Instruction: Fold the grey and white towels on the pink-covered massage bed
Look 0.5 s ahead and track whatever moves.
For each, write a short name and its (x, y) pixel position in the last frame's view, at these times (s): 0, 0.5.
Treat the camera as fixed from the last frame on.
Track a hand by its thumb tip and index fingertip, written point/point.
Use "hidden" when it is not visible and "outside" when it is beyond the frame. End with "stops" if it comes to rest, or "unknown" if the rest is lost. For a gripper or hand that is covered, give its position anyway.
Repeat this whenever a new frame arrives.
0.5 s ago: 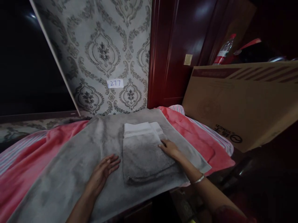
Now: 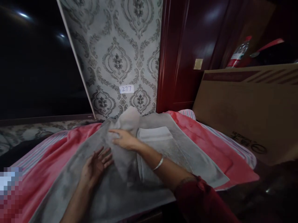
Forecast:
grey towel with white band: (142, 152) (134, 161)
right hand: (112, 144)/(107, 133) (142, 159)/(139, 150)

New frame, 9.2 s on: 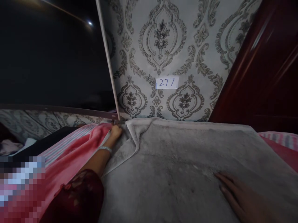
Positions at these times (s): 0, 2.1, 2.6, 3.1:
grey towel with white band: (186, 173) (206, 210) (187, 204) (173, 222)
left hand: (121, 127)/(122, 125) (62, 216)/(69, 199) (74, 209)/(75, 202) (73, 210)/(81, 200)

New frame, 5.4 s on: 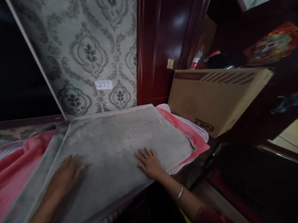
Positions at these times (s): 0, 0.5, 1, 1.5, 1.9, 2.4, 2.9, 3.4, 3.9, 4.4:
grey towel with white band: (119, 152) (120, 146) stops
right hand: (137, 166)/(134, 155) (179, 136)/(177, 133) (166, 121)/(167, 122) (162, 123)/(161, 125) (160, 124)/(160, 124) (153, 128)/(150, 128) (156, 120)/(157, 121) (159, 123)/(159, 123) (164, 127)/(163, 127) (178, 126)/(176, 127)

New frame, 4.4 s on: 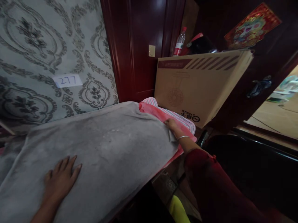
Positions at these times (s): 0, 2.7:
grey towel with white band: (95, 155) (102, 151)
left hand: (78, 165)/(74, 158) (73, 179)/(72, 165)
right hand: (165, 123)/(163, 123) (143, 109)/(142, 111)

